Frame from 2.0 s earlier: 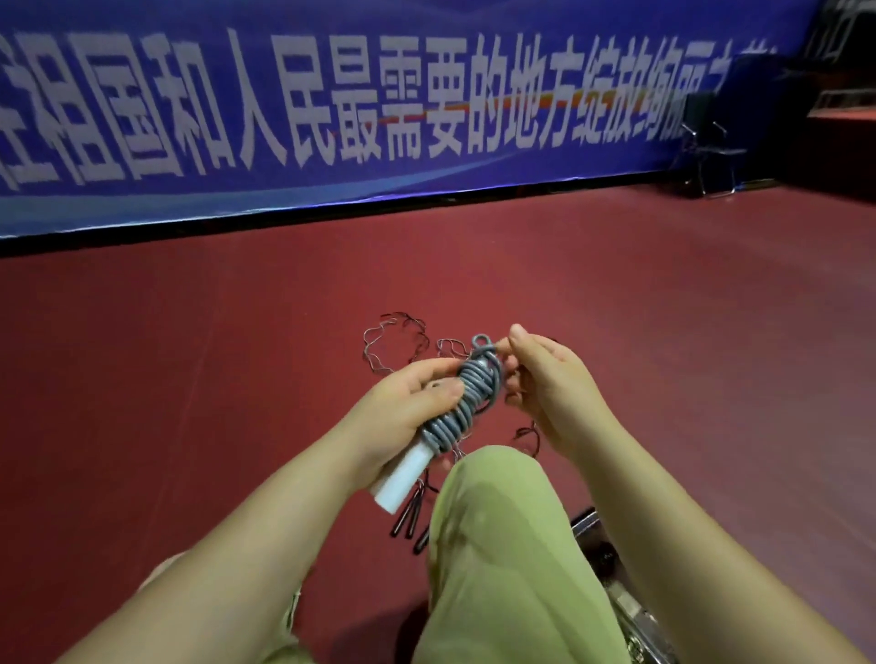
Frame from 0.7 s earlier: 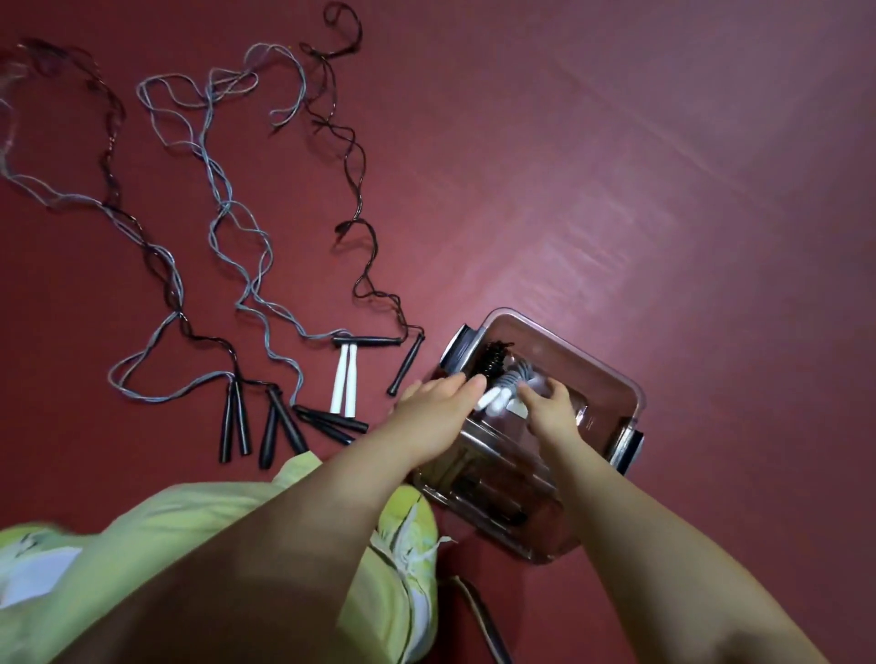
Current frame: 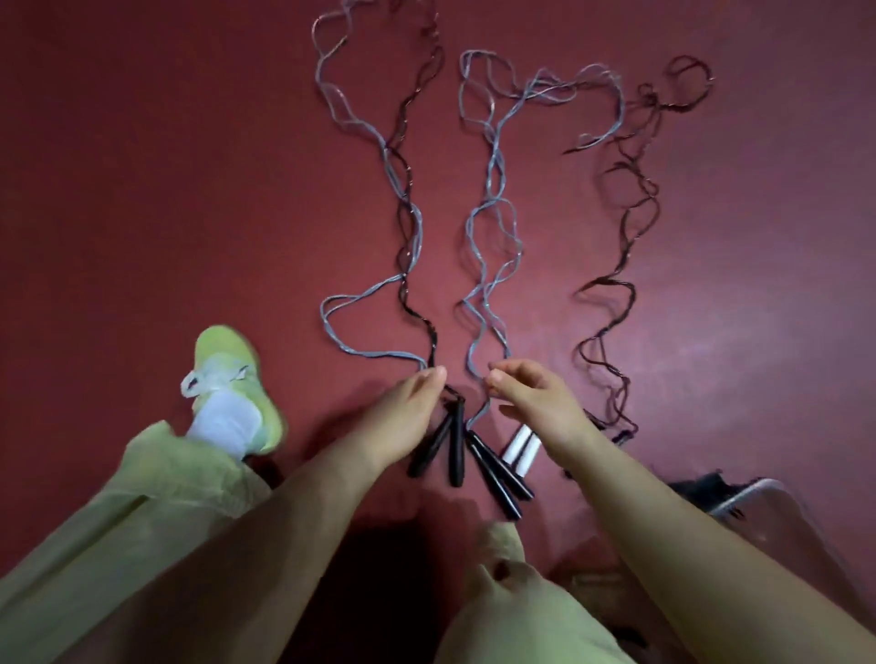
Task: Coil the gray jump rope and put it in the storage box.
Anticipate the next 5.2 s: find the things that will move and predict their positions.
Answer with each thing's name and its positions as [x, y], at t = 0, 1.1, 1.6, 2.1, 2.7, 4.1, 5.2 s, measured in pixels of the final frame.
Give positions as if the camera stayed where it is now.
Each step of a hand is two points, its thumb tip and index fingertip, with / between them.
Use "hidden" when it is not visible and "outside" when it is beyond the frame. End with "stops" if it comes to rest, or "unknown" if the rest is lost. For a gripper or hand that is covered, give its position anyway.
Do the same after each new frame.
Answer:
gray jump rope with black handles: [376, 289] [338, 367] [65, 523] hidden hidden hidden hidden
left hand: [441, 372]/[440, 372] [296, 369]/[323, 365] outside unknown
right hand: [488, 376]/[487, 374] [322, 338]/[330, 360] unknown

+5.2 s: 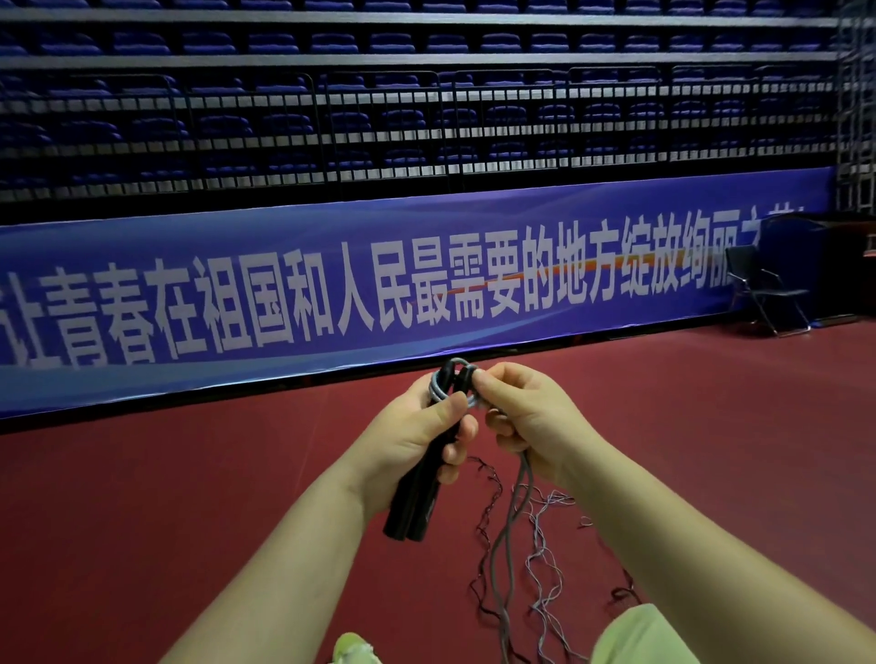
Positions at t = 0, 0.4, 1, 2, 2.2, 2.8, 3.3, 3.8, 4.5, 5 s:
gray jump rope with black handles: [435, 445] [446, 431] [423, 431] [460, 456] [450, 455] [479, 435] [474, 446] [479, 454] [474, 462] [427, 469]
left hand: [482, 393]/[482, 379] [488, 385]/[482, 381] [449, 422]/[447, 425] [486, 436]/[492, 454] [480, 430]/[479, 442] [503, 453]/[464, 464] [486, 483]/[455, 453] [462, 416]/[499, 493] [490, 500]/[498, 491] [443, 509]/[446, 495]
right hand: [469, 374]/[479, 393] [479, 366]/[492, 417] [490, 420]/[492, 425] [489, 391]/[494, 426] [474, 423]/[479, 444] [517, 391]/[500, 430] [494, 413]/[498, 445] [494, 410]/[501, 450] [487, 416]/[504, 468] [504, 467]/[511, 480]

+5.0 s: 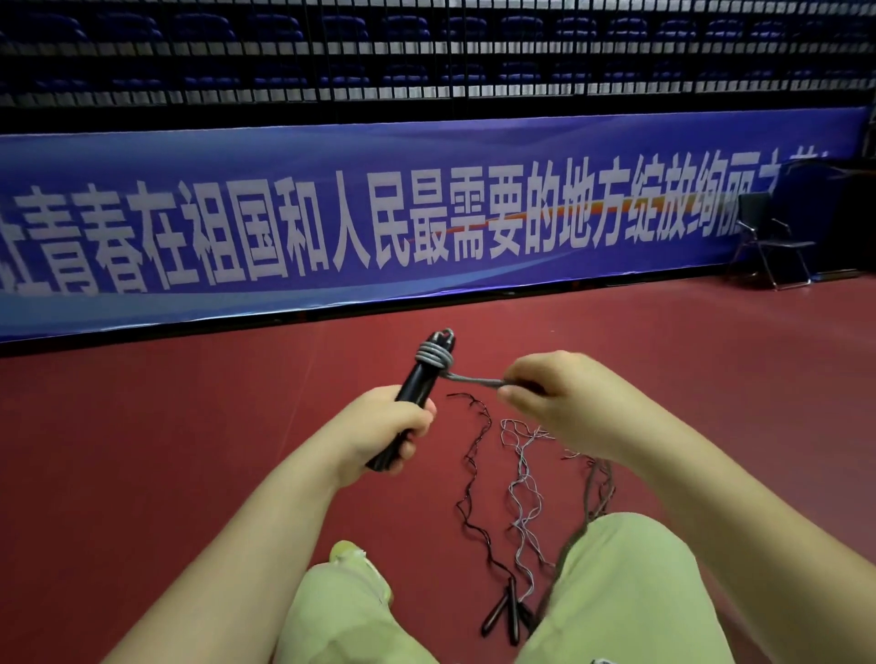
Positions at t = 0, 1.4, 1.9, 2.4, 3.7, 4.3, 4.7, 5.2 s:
gray jump rope with black handles: [418, 386] [466, 392] [490, 400] [470, 400] [459, 468] [475, 454] [492, 419] [479, 420]
left hand: [432, 424]/[436, 412] [458, 423]/[450, 423] [508, 430]/[497, 435] [444, 383]/[475, 452] [467, 437]/[423, 488] [457, 427]/[462, 526] [457, 406]/[498, 472] [455, 408]/[467, 467]
right hand: [495, 385]/[502, 399] [480, 376]/[486, 427] [508, 353]/[497, 384] [493, 355]/[494, 418] [485, 465]/[494, 451] [491, 325]/[450, 422] [538, 384]/[465, 387] [487, 394]/[491, 437]

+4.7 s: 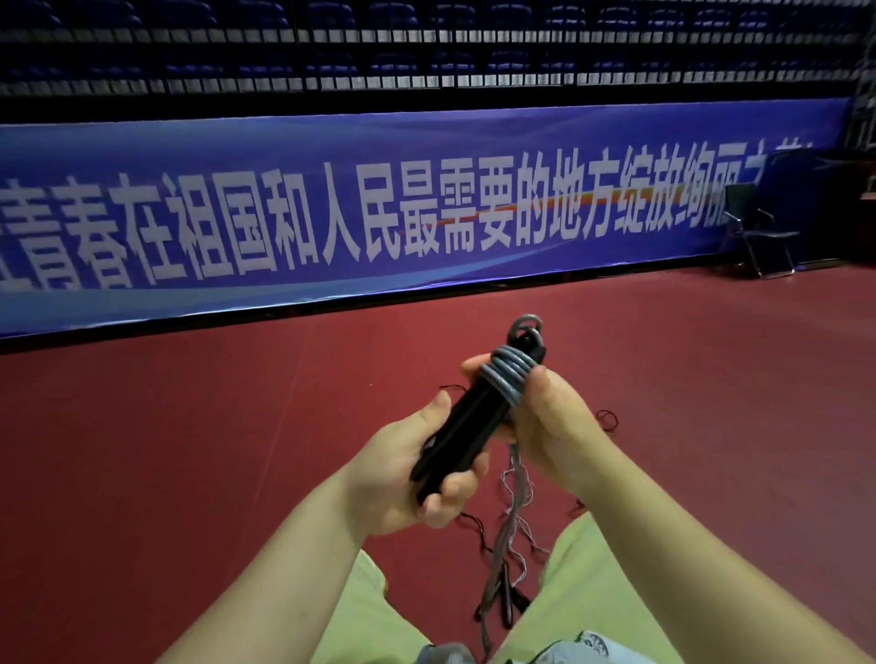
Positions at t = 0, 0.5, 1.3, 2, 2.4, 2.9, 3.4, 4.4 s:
gray jump rope with black handles: [483, 404] [470, 406] [480, 405] [484, 393] [469, 400] [481, 388] [466, 359] [491, 390]
left hand: [448, 392]/[489, 456] [446, 395]/[459, 453] [481, 419]/[449, 410] [462, 383]/[510, 458] [453, 387]/[469, 451] [475, 403]/[460, 406] [429, 369]/[494, 429] [459, 386]/[476, 443]
right hand: [527, 367]/[456, 373] [479, 381]/[482, 423] [501, 363]/[485, 411] [515, 350]/[470, 359] [495, 356]/[485, 430] [478, 355]/[476, 402] [464, 318]/[470, 367] [485, 349]/[485, 397]

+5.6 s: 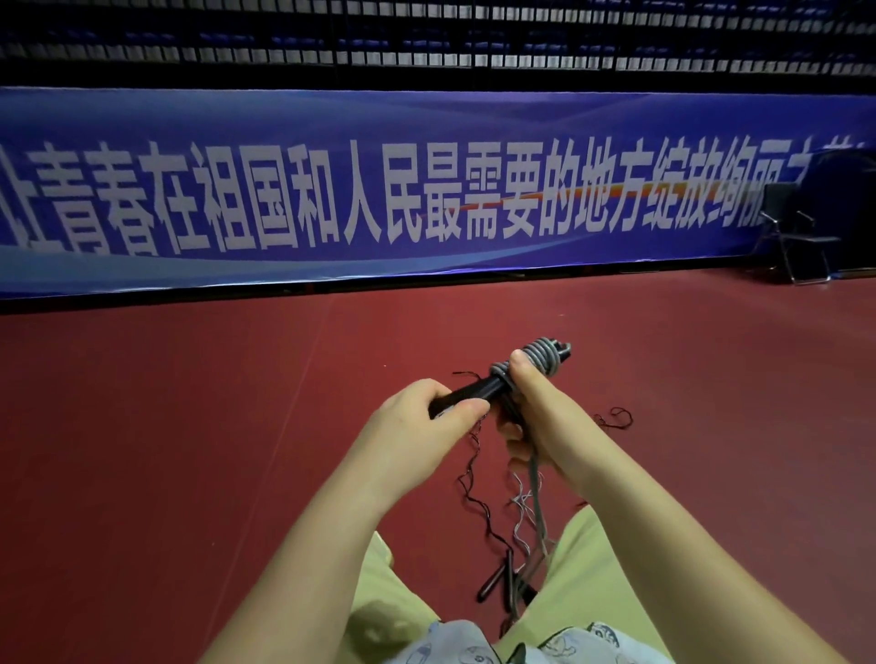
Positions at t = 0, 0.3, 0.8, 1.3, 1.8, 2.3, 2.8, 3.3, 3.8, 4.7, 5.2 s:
gray jump rope with black handles: [498, 381] [518, 385] [517, 387] [492, 375] [510, 380] [490, 376] [507, 381] [540, 382] [494, 375] [523, 379] [542, 374]
left hand: [478, 396]/[460, 413] [505, 422]/[487, 421] [481, 371]/[533, 436] [491, 399]/[446, 436] [460, 374]/[546, 455] [466, 368]/[501, 452] [498, 411]/[449, 446] [488, 385]/[595, 485] [448, 373]/[497, 456] [511, 416]/[473, 431] [537, 381]/[588, 468]
right hand: [501, 349]/[489, 415] [511, 361]/[518, 391] [516, 366]/[501, 382] [495, 347]/[502, 419] [526, 352]/[478, 399] [508, 343]/[492, 404] [512, 383]/[525, 436] [560, 391]/[497, 392] [530, 360]/[508, 420] [510, 369]/[517, 407] [581, 375]/[508, 381]

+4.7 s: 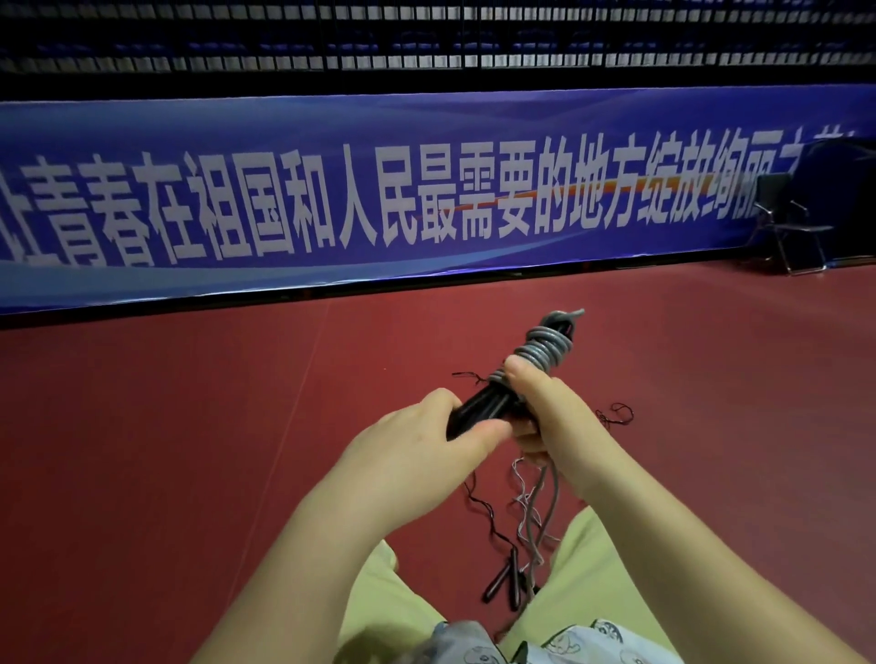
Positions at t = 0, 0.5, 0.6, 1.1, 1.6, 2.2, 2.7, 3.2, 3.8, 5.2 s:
gray jump rope with black handles: [516, 378] [532, 373] [517, 365] [488, 370] [513, 393] [522, 384] [504, 388] [529, 392] [499, 381] [517, 403]
left hand: [505, 415]/[468, 431] [528, 380]/[580, 464] [495, 371]/[542, 449] [499, 396]/[490, 451] [514, 454]/[468, 442] [471, 372]/[529, 452] [481, 400]/[463, 460] [520, 432]/[500, 445] [451, 370]/[518, 445] [463, 395]/[529, 467]
right hand: [502, 369]/[511, 406] [570, 372]/[500, 380] [533, 336]/[472, 349] [506, 366]/[518, 430] [504, 366]/[521, 419] [530, 341]/[514, 395] [535, 395]/[519, 412] [519, 382]/[514, 418] [498, 363]/[480, 412] [527, 405]/[518, 419]

